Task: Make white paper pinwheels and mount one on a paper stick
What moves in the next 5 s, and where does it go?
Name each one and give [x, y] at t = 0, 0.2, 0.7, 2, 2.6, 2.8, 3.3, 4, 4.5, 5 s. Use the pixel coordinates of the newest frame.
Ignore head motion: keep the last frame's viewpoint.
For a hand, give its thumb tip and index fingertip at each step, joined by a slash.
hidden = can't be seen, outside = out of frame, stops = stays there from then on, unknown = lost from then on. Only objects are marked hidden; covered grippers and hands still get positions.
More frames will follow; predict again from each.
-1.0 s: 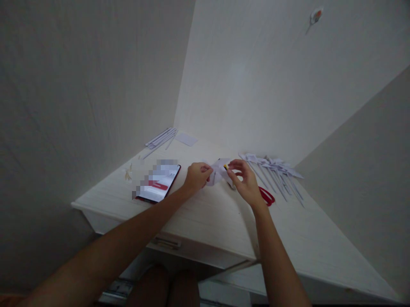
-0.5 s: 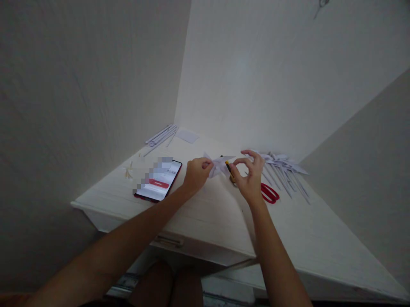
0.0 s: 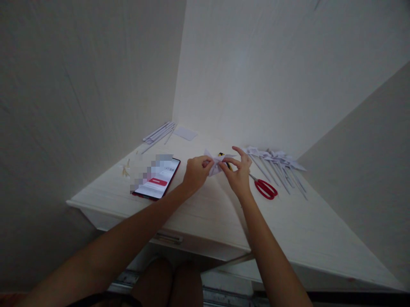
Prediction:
white paper pinwheel: [217, 162] [217, 163] [217, 163] [220, 147] [223, 137] [222, 138] [219, 142] [267, 143] [290, 154] [293, 156]
rolled white paper stick: hidden hidden hidden hidden hidden hidden hidden [212, 154] [255, 160] [264, 166]
left hand: [214, 162]/[215, 164] [215, 163]/[216, 165] [215, 163]/[216, 165] [215, 148]/[214, 145] [155, 140]/[155, 139] [154, 147]/[152, 141] [155, 142]/[152, 140] [212, 157]/[208, 161] [251, 176]/[243, 181] [247, 180]/[240, 179]
right hand: [220, 162]/[221, 162] [221, 161]/[221, 163] [221, 162]/[221, 163] [221, 151]/[220, 152] [223, 139]/[221, 140] [220, 141]/[219, 142] [221, 142]/[219, 142] [264, 146]/[265, 146] [285, 156]/[288, 156] [286, 156]/[287, 155]

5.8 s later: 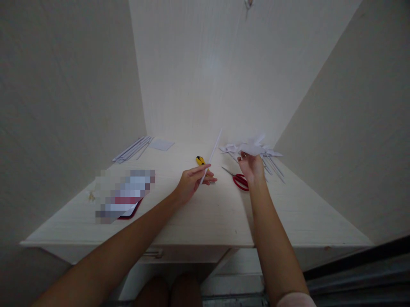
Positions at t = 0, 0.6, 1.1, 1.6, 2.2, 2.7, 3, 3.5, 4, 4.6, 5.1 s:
white paper pinwheel: [254, 147] [257, 146] [249, 145] [223, 149] [224, 148] [228, 144] [234, 149] [233, 147] [233, 147] [235, 143] [233, 142]
rolled white paper stick: [210, 159] [205, 159] [204, 186] [205, 194] [206, 194] [201, 190] [196, 179] [196, 180] [196, 181] [201, 155] [201, 162]
left hand: [208, 172]/[210, 165] [201, 150]/[204, 149] [210, 151]/[216, 151] [212, 154]/[217, 156] [217, 156]/[217, 163] [217, 155]/[218, 164] [219, 156]/[218, 162] [219, 156]/[221, 163] [218, 154]/[219, 164] [209, 150]/[213, 149] [211, 155]/[215, 153]
right hand: [249, 149]/[249, 149] [250, 146]/[252, 144] [245, 144]/[244, 143] [224, 149]/[225, 149] [226, 148]/[225, 149] [228, 148]/[227, 147] [229, 150]/[227, 146] [228, 150]/[227, 149] [228, 148]/[223, 144] [233, 146]/[232, 144] [230, 146]/[229, 145]

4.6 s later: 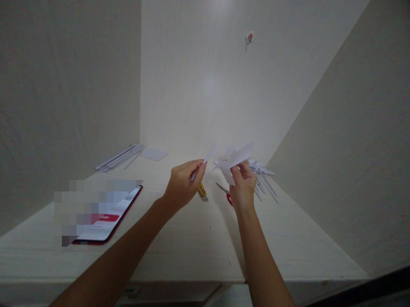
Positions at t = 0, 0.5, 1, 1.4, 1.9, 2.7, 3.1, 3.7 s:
white paper pinwheel: [233, 161] [230, 160] [228, 161] [228, 161] [197, 137] [206, 138] [204, 135] [201, 157]
rolled white paper stick: [197, 171] [196, 178] [196, 181] [196, 182] [185, 190] [192, 183] [193, 180] [193, 203]
left hand: [206, 166]/[210, 166] [208, 172]/[212, 170] [209, 176]/[211, 176] [210, 177]/[211, 178] [197, 154]/[202, 158] [203, 153]/[208, 156] [202, 155]/[206, 157] [200, 176]/[202, 175]
right hand: [231, 164]/[229, 161] [227, 164]/[226, 163] [227, 166]/[226, 164] [226, 166]/[225, 165] [228, 162]/[221, 165] [183, 199]/[187, 204] [186, 197]/[190, 201] [189, 214]/[191, 216]

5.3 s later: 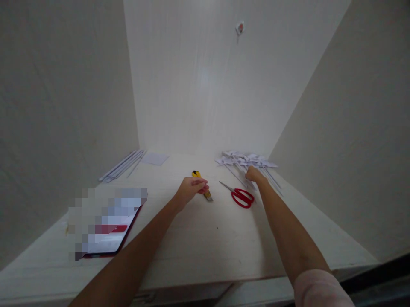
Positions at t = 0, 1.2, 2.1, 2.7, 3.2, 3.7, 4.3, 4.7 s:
white paper square: [155, 159] [155, 159] [150, 158] [149, 159] [180, 144] [203, 181] [190, 182] [184, 163]
left hand: [208, 184]/[207, 184] [211, 196]/[212, 197] unknown

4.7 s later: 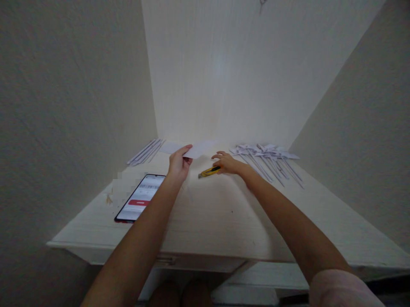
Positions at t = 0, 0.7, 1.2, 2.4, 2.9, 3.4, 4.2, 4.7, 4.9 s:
white paper square: [199, 150] [195, 145] [206, 152] [207, 150] [217, 155] [224, 185] [215, 211] stops
yellow utility knife: [209, 171] [226, 167] [229, 167] [229, 168] [214, 166] [197, 164] stops
left hand: [190, 147]/[190, 146] [189, 146]/[190, 142] [197, 151]/[199, 147] [195, 153]/[198, 150] [205, 154]/[208, 152] [211, 178]/[218, 178] [202, 220]/[211, 214] [204, 218]/[210, 211] [207, 220]/[212, 208]
right hand: [218, 173]/[213, 169] [222, 157]/[220, 169] [225, 157]/[222, 168] [223, 163]/[225, 157] unknown

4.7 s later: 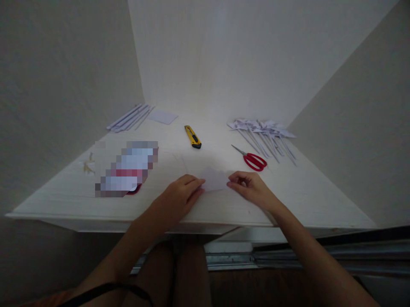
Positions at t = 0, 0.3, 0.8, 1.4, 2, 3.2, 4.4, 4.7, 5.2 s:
left hand: [202, 189]/[207, 183] [205, 191]/[211, 180] [197, 195]/[208, 192] [193, 198]/[208, 190] [191, 199]/[206, 184] [196, 198]/[203, 185] [195, 200]/[204, 189] [193, 199]/[204, 185] [194, 196]/[206, 186]
right hand: [227, 183]/[227, 184] [226, 178]/[224, 180] [221, 172]/[215, 172] [217, 171]/[211, 173] [215, 171]/[211, 172] [214, 171]/[210, 172] [213, 171]/[209, 172] [214, 171]/[210, 172] [217, 176]/[209, 173]

